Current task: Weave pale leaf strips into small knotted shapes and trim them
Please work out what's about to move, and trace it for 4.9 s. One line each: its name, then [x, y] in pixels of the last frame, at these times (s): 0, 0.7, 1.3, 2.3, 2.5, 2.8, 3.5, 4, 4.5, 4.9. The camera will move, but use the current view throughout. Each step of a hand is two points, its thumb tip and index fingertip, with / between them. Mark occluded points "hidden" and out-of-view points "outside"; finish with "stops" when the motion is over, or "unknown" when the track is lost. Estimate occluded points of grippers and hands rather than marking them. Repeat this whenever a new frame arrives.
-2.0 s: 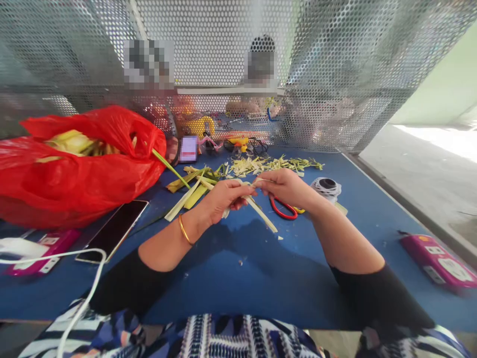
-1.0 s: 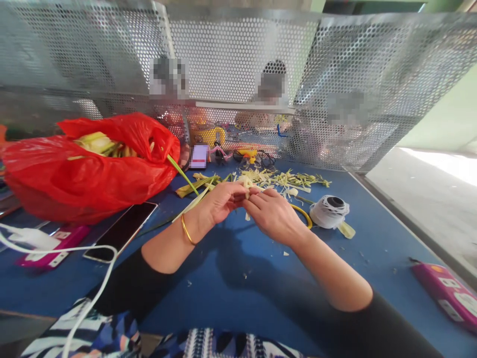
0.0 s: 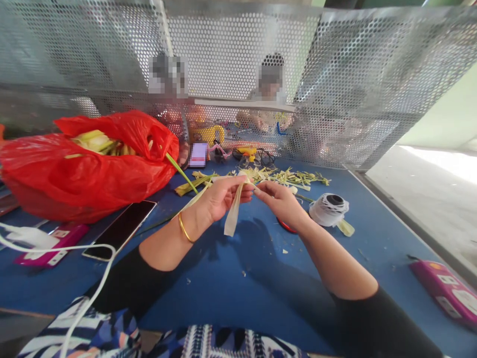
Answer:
pale woven leaf strips: [244, 185] [252, 193] [258, 202] [260, 202] [258, 203] [258, 202] [248, 187] [247, 184] [249, 188] [251, 187]
left hand: [247, 180]/[250, 183] [255, 187]/[257, 195] [266, 208]/[258, 212] [273, 195]/[270, 218] [271, 198]/[265, 211] [266, 203]/[264, 210] [257, 187]/[254, 184] [247, 183]/[251, 178] [260, 190]/[245, 195] [257, 182]/[251, 193]
right hand: [253, 189]/[255, 198] [266, 186]/[267, 197] [260, 183]/[269, 196] [260, 183]/[261, 197] [259, 190]/[265, 210] [263, 194]/[269, 201] [250, 199]/[248, 202] [258, 189]/[254, 187] [260, 195]/[267, 205] [261, 195]/[267, 204]

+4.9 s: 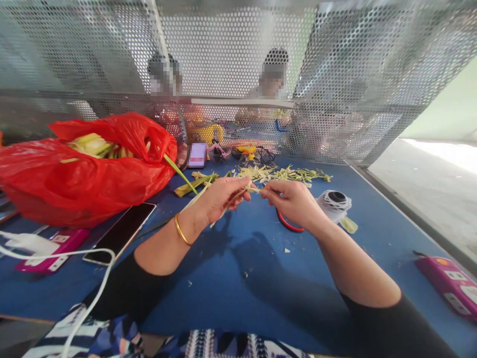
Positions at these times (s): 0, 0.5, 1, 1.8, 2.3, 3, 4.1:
pale woven leaf strips: [250, 187] [255, 195] [254, 199] [261, 201] [258, 198] [260, 200] [247, 184]
left hand: [256, 182]/[251, 192] [261, 189]/[259, 202] [269, 206]/[256, 212] [260, 210]/[262, 218] [267, 198]/[257, 207] [266, 205]/[260, 213] [254, 183]/[254, 181]
right hand: [262, 194]/[267, 204] [262, 191]/[253, 189] [259, 193]/[260, 201] [256, 188]/[263, 198] [254, 183]/[257, 202] [252, 190]/[258, 200] [242, 202]/[251, 216]

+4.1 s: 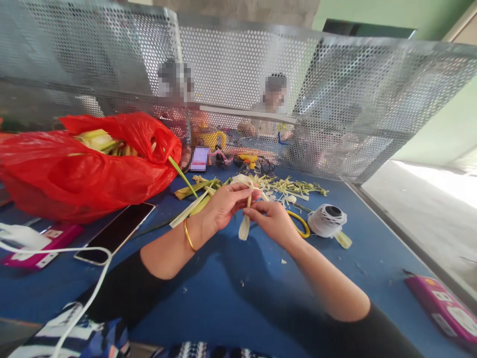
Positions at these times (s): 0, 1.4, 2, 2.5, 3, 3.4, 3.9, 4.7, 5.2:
pale woven leaf strips: [250, 192] [251, 198] [259, 201] [264, 198] [258, 208] [255, 206] [262, 222] [239, 189] [245, 194]
left hand: [257, 191]/[257, 189] [257, 199]/[253, 196] [259, 206]/[263, 202] [261, 205]/[260, 197] [267, 215]/[259, 217] [263, 207]/[256, 213] [268, 229]/[262, 238] [240, 186]/[246, 186] [251, 194]/[255, 194]
right hand: [243, 209]/[251, 223] [251, 210]/[253, 219] [264, 192]/[263, 196] [262, 195]/[265, 202] [256, 200]/[255, 204] [261, 207]/[260, 210] [253, 201]/[261, 211] [246, 211]/[244, 213] [239, 216]/[235, 219]

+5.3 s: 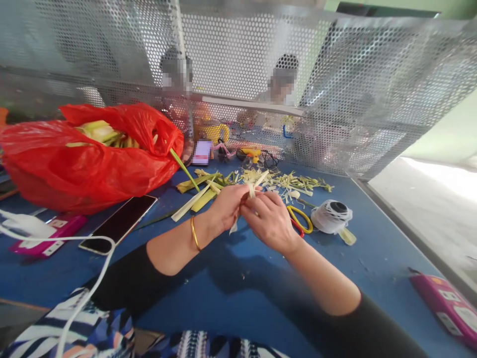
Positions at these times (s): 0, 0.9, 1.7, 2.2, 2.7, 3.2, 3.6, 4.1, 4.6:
pale woven leaf strips: [251, 189] [259, 192] [248, 183] [257, 188] [262, 192] [255, 185] [253, 184] [256, 186] [259, 193]
left hand: [256, 189]/[258, 191] [257, 186]/[255, 190] [253, 181]/[244, 180] [262, 193]/[258, 189] [275, 200]/[265, 198] [260, 188]/[255, 186] [255, 186]/[251, 185] [256, 190]/[247, 184] [258, 195]/[251, 189]
right hand: [245, 208]/[241, 212] [263, 191]/[265, 195] [258, 195]/[262, 194] [260, 192]/[255, 198] [265, 190]/[271, 199] [268, 196]/[268, 191] [272, 195]/[265, 179] [281, 227]/[259, 193] [275, 180]/[271, 187]

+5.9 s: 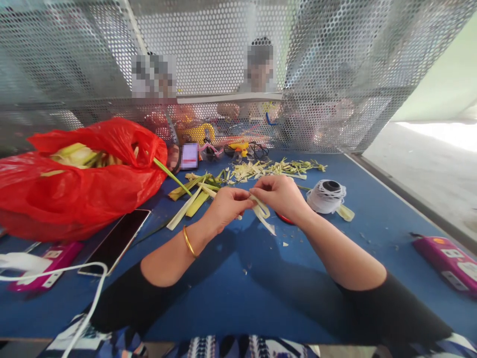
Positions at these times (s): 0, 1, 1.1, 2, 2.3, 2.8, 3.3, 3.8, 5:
pale woven leaf strips: [253, 198] [254, 203] [254, 204] [250, 194] [239, 188] [239, 185] [239, 186] [239, 182] [245, 195]
left hand: [262, 203]/[257, 205] [267, 206]/[262, 216] [267, 208]/[263, 217] [257, 195]/[254, 202] [245, 180]/[245, 184] [253, 185]/[245, 186] [252, 183]/[243, 184] [244, 182]/[243, 181] [257, 196]/[245, 199]
right hand: [252, 190]/[256, 198] [258, 173]/[261, 179] [258, 174]/[260, 179] [256, 175]/[261, 183] [255, 179]/[255, 184] [243, 192]/[246, 199] [246, 204]/[249, 210] [248, 183]/[250, 185] [256, 189]/[254, 197]

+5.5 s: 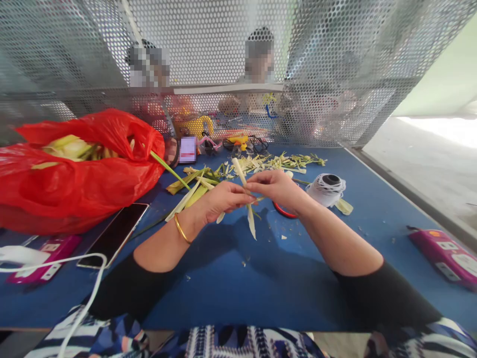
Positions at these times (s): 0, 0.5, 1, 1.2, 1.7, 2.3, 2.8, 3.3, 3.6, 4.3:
pale woven leaf strips: [247, 193] [250, 198] [241, 177] [239, 171] [238, 174] [238, 173] [240, 178] [248, 186] [249, 196] [253, 201]
left hand: [259, 200]/[255, 205] [259, 199]/[250, 209] [246, 175]/[250, 180] [246, 175]/[248, 170] [249, 175]/[246, 175] [240, 175]/[243, 172] [254, 177]/[243, 185] [257, 186]/[247, 194] [258, 196]/[254, 202] [268, 204]/[260, 215]
right hand: [244, 184]/[247, 192] [247, 180]/[254, 186] [261, 165]/[259, 176] [239, 187]/[246, 197] [241, 191]/[247, 202] [249, 176]/[250, 177] [249, 178]/[256, 193] [247, 174]/[253, 183] [257, 165]/[260, 165] [246, 180]/[252, 186]

